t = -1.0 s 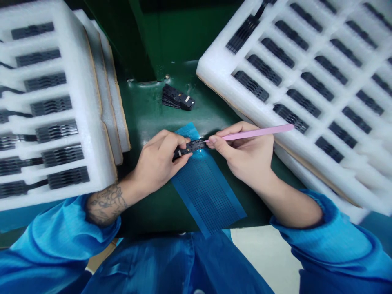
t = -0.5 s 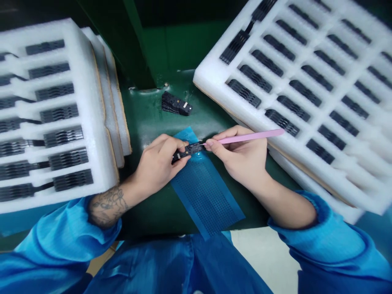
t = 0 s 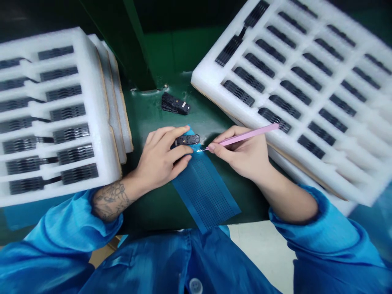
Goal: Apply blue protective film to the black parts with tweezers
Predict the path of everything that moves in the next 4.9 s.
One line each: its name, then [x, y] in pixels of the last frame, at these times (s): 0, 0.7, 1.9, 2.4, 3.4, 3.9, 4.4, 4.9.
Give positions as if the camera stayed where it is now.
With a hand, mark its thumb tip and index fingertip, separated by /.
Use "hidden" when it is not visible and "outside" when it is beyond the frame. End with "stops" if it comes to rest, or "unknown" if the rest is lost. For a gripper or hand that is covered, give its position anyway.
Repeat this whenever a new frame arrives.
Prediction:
pink tweezers: [241, 137] [239, 138] [242, 138] [241, 138] [242, 138] [249, 135] [254, 134] [265, 136]
flat black plastic part: [186, 140] [191, 144] [193, 145] [193, 145] [193, 145] [192, 145] [195, 146] [197, 147]
left hand: [189, 156]/[190, 152] [203, 160]/[201, 154] [203, 158]/[202, 154] [203, 158]/[201, 154] [204, 158]/[202, 153] [188, 152]/[190, 146] [189, 152]/[190, 150] [188, 152]/[192, 153]
right hand: [207, 148]/[216, 145] [211, 153]/[216, 151] [210, 156]/[216, 149] [210, 155]/[216, 149] [210, 155]/[216, 149] [214, 140]/[220, 141] [218, 140]/[226, 141] [225, 138]/[235, 139]

